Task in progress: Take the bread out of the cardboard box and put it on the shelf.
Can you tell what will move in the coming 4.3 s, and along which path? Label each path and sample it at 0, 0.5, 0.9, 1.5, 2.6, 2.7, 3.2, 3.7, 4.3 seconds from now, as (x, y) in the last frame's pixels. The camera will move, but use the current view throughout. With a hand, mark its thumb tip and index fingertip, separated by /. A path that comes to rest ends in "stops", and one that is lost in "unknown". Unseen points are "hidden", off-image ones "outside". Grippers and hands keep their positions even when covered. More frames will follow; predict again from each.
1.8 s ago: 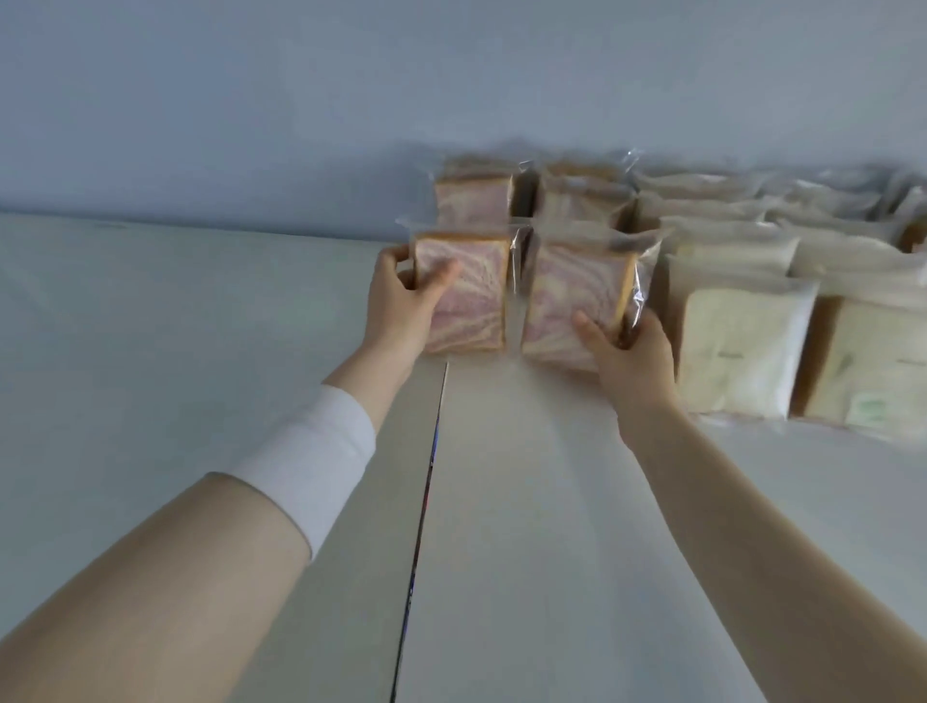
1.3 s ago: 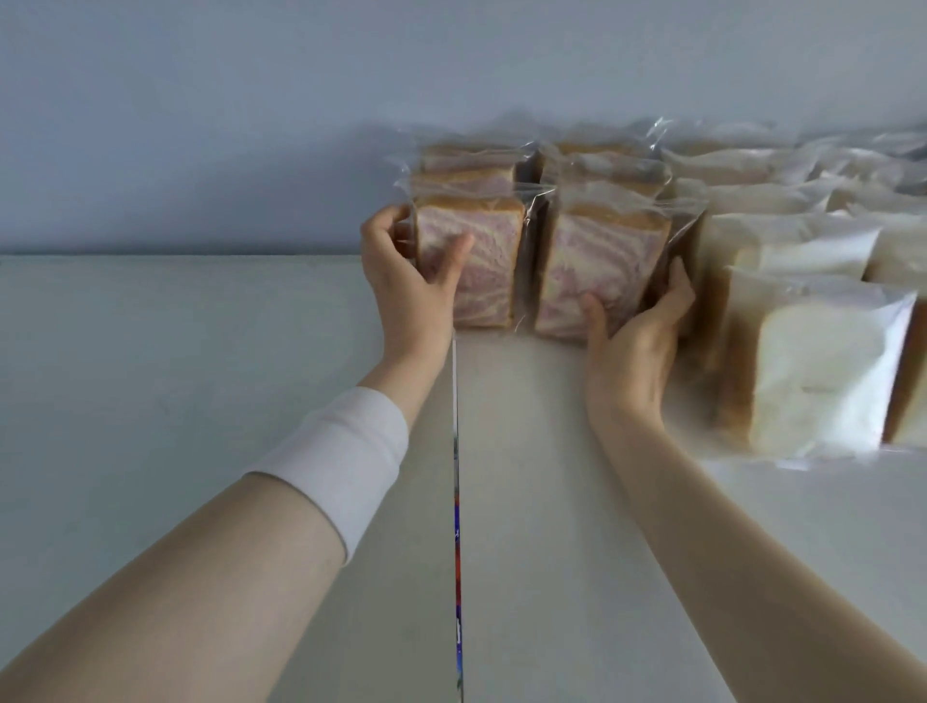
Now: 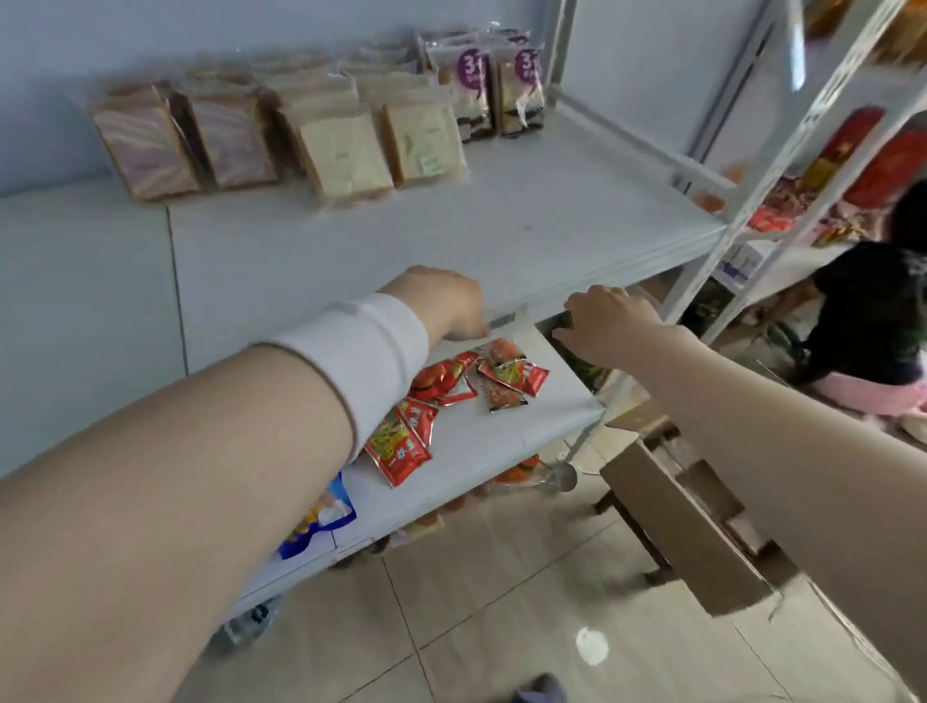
wrapped purple swirl bread: hidden hidden (716, 436) (657, 473) (753, 346) (733, 313) (286, 244) (160, 207) (160, 170)
wrapped purple swirl bread: hidden (695, 502) (695, 502) (679, 510) (828, 413) (816, 377) (460, 253) (279, 184) (254, 161)
left hand: (487, 325)/(463, 303) (785, 452)/(751, 436) (728, 457)/(712, 444) (663, 477)/(643, 452) (763, 320)/(763, 322) (766, 281)/(738, 284) (272, 201)/(259, 200) (131, 169)/(110, 174) (142, 146)/(106, 143)
right hand: (552, 324)/(570, 302) (868, 490)/(884, 493) (784, 523)/(791, 530) (670, 509)/(678, 532) (820, 425)/(820, 424) (816, 393)/(821, 389) (471, 272)/(487, 249) (280, 186)/(305, 171) (259, 173)/(289, 140)

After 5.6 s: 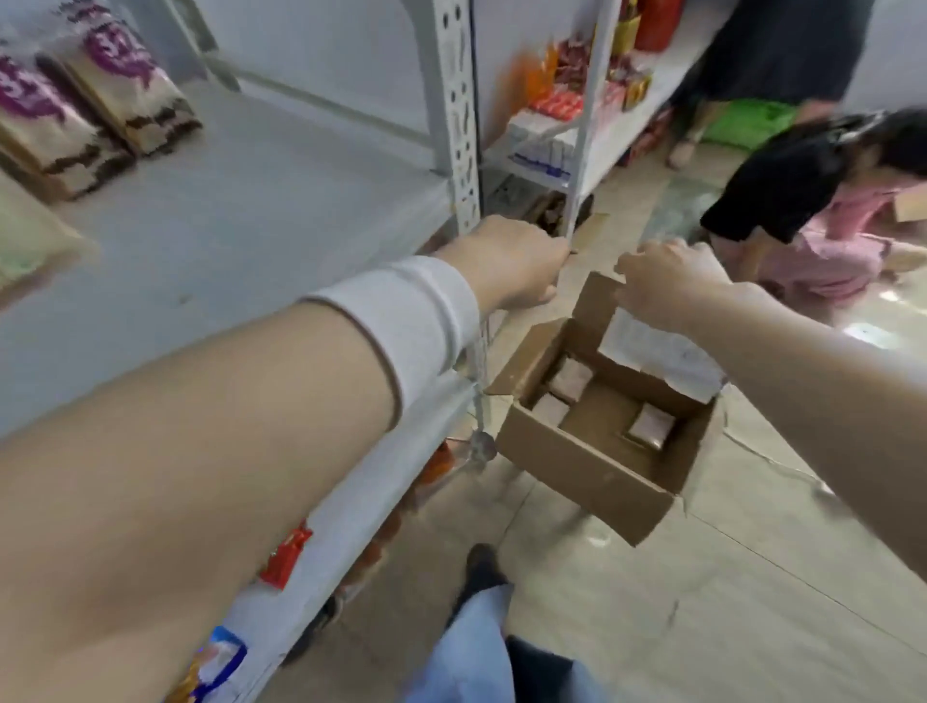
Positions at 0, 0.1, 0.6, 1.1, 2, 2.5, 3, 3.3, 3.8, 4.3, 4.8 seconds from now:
wrapped white and purple swirl bread: (571, 380) (571, 380) (571, 380) (574, 377) (573, 377) (448, 373) outside outside outside outside outside
wrapped purple swirl bread: (652, 426) (652, 426) (652, 426) (654, 427) (644, 422) (553, 383) outside outside outside outside outside
left hand: (556, 279)/(547, 258) (606, 298)/(602, 280) (603, 375)/(588, 366) (575, 380)/(557, 366) (568, 360)/(560, 359) (426, 353)/(414, 346) outside outside outside outside outside
right hand: (618, 280)/(621, 261) (670, 295)/(674, 281) (683, 421)/(689, 420) (647, 432)/(671, 434) (636, 414)/(656, 430) (547, 389)/(544, 383) outside outside outside outside (122, 304)/(129, 239)

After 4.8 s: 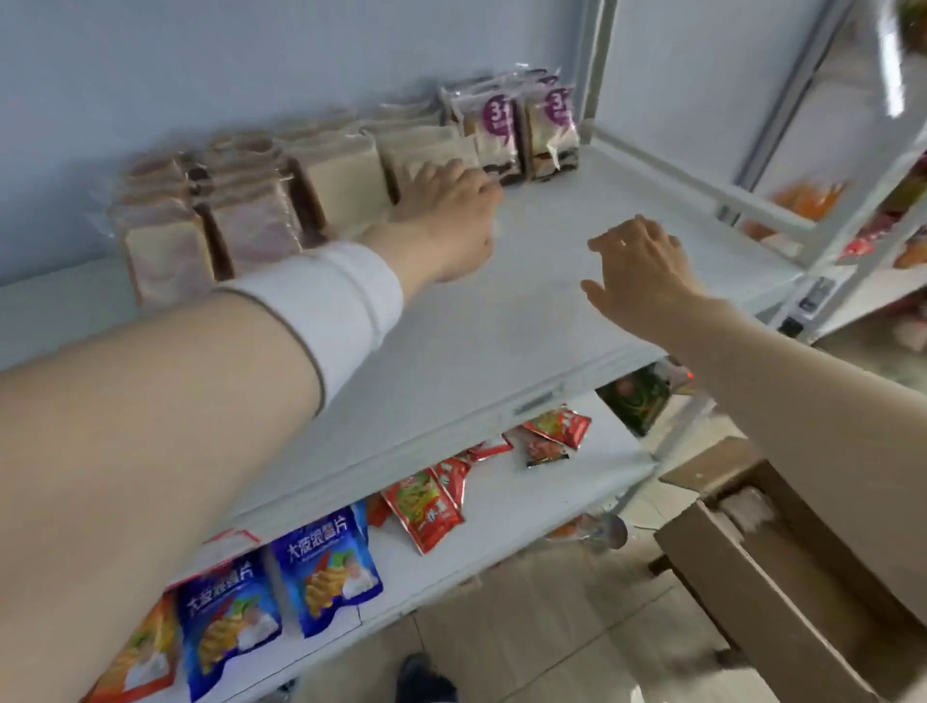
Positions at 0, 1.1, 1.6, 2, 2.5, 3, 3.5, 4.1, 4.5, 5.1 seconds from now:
wrapped purple swirl bread: (747, 509) (747, 509) (751, 510) (762, 532) (783, 508) (781, 379) (149, 347) (160, 275) (183, 287) (172, 275)
wrapped purple swirl bread: (744, 529) (744, 529) (698, 520) (732, 547) (827, 591) (843, 437) (414, 369) (259, 247) (250, 252) (252, 255)
left hand: (489, 223)/(492, 186) (793, 518)/(771, 501) (752, 526)/(728, 489) (767, 535)/(740, 508) (781, 497)/(768, 484) (780, 358)/(757, 358) (87, 289)/(95, 314) (116, 252)/(105, 254) (149, 266)/(135, 268) (146, 234)/(133, 227)
right hand: (578, 274)/(593, 233) (802, 557)/(812, 569) (712, 543)/(714, 559) (714, 540)/(719, 551) (821, 587)/(820, 600) (848, 458)/(840, 449) (414, 406)/(413, 380) (264, 270)/(293, 236) (258, 275)/(278, 197) (223, 312)/(189, 248)

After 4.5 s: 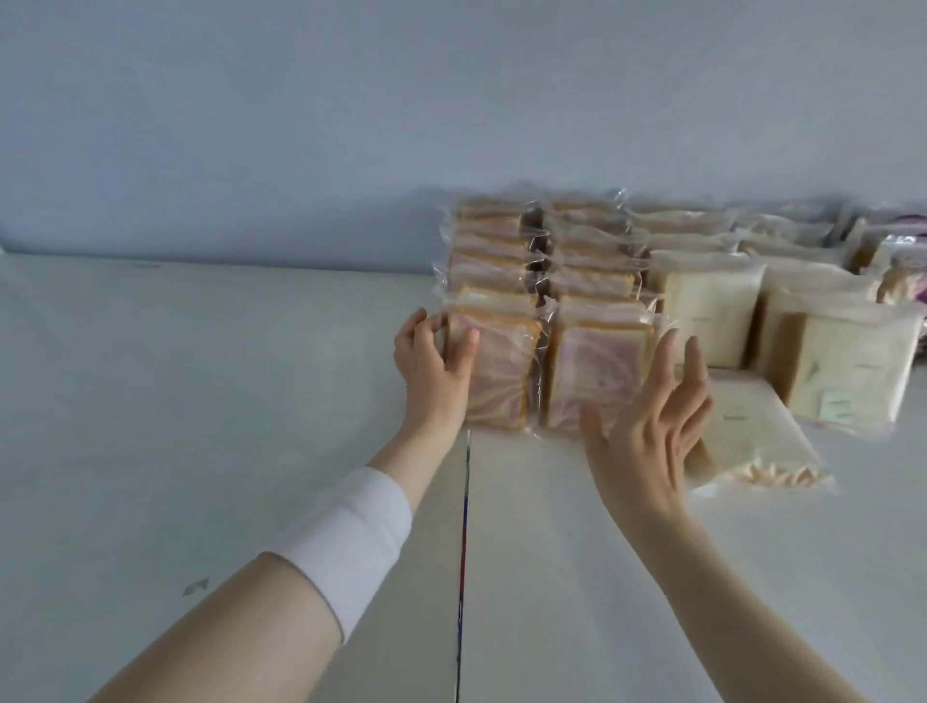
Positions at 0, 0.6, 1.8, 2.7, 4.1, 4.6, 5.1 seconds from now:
wrapped purple swirl bread: (598, 312) (598, 312) (598, 312) (598, 312) (633, 311) (633, 291) (626, 290)
wrapped purple swirl bread: (490, 370) (486, 353) (486, 331) (501, 320) stops
wrapped purple swirl bread: (597, 377) (611, 394) (611, 394) (611, 394) (612, 379) (613, 360) (609, 357)
left hand: (467, 334)/(447, 324) (481, 300)/(460, 277) (432, 202)/(465, 215) (537, 312)/(550, 253) (617, 372)/(614, 289) (609, 364)/(617, 264) (609, 363)/(616, 261)
right hand: (583, 397)/(664, 329) (512, 407)/(515, 331) (515, 364)/(522, 289) (622, 358)/(653, 299) (607, 390)/(657, 345) (600, 384)/(660, 326) (597, 387)/(653, 336)

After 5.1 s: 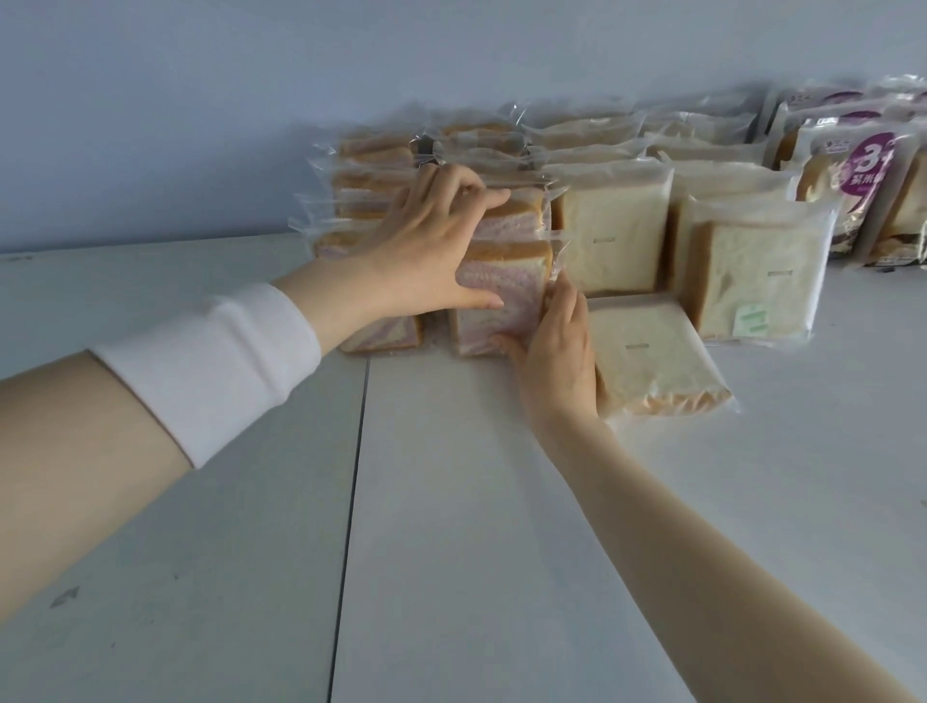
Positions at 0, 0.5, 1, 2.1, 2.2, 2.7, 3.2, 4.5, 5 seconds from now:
wrapped purple swirl bread: (513, 220) (515, 221) hidden hidden hidden (474, 221) (474, 221) (474, 221) hidden
wrapped purple swirl bread: (500, 299) (502, 296) (507, 325) (507, 325) (507, 325) (507, 325) (507, 325) (507, 325) hidden
wrapped white bread: (652, 355) (652, 355) (652, 355) (653, 275) (650, 256) (627, 252) (629, 251) (678, 282) (678, 282)
wrapped white bread with green sticker: (759, 278) (759, 278) (759, 278) (759, 278) (759, 278) (759, 278) (759, 278) (732, 249) (738, 261)
left hand: (498, 305)/(496, 188) (491, 303)/(499, 195) (525, 282)/(536, 182) (655, 273)/(657, 187) (647, 248)/(656, 165) (626, 261)/(649, 168) (607, 260)/(641, 168) (732, 255)/(734, 149) (863, 199)/(875, 87)
right hand: (497, 332)/(554, 268) (504, 332)/(568, 255) (643, 318)/(672, 285) (660, 328)/(702, 288) (648, 314)/(694, 271) (633, 299)/(677, 245) (643, 296)/(679, 228) (716, 294)/(767, 223) (925, 246)/outside

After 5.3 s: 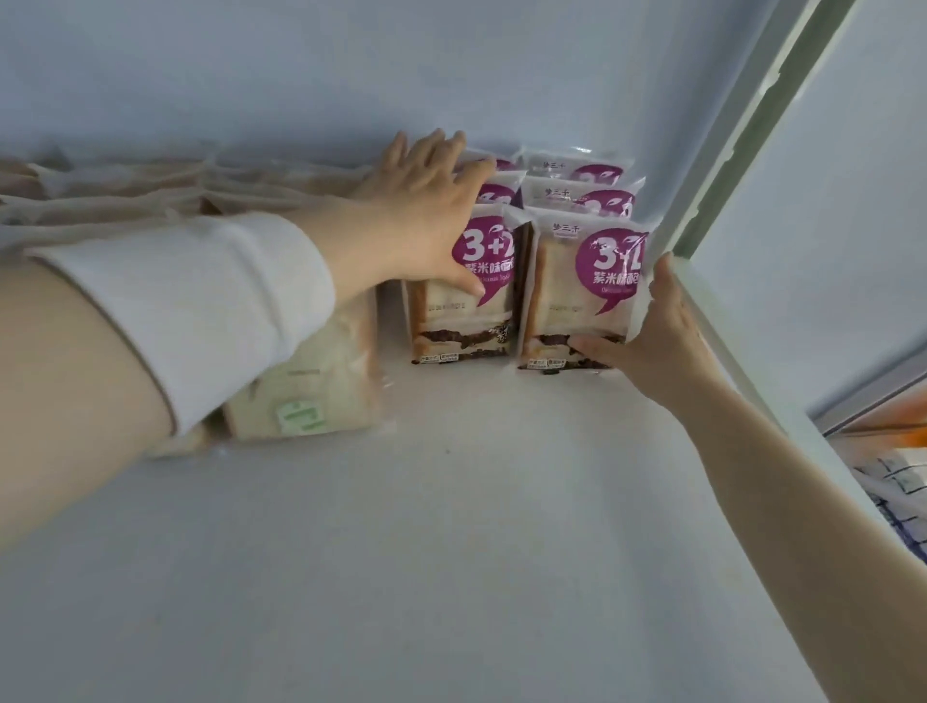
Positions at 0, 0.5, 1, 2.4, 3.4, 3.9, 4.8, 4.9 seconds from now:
purple-label 3+2 bread pack: (463, 287) (463, 287) (463, 287) (447, 278) (434, 281) stops
purple-label 3+2 bread pack: (582, 293) (571, 286) (558, 286) (565, 283) (556, 279) (549, 281) (543, 319) (543, 319)
left hand: (481, 298)/(491, 153) (473, 306)/(501, 162) (450, 298)/(495, 170) (446, 273)/(457, 205) (551, 272)/(568, 188) (497, 281)/(522, 165) (213, 279)/(175, 153) (56, 372)/(21, 234)
right hand: (568, 338)/(655, 248) (554, 337)/(588, 248) (539, 328)/(561, 247) (449, 327)/(493, 305) (550, 334)/(582, 289) (539, 330)/(543, 262) (521, 385)/(607, 278) (421, 452)/(494, 325)

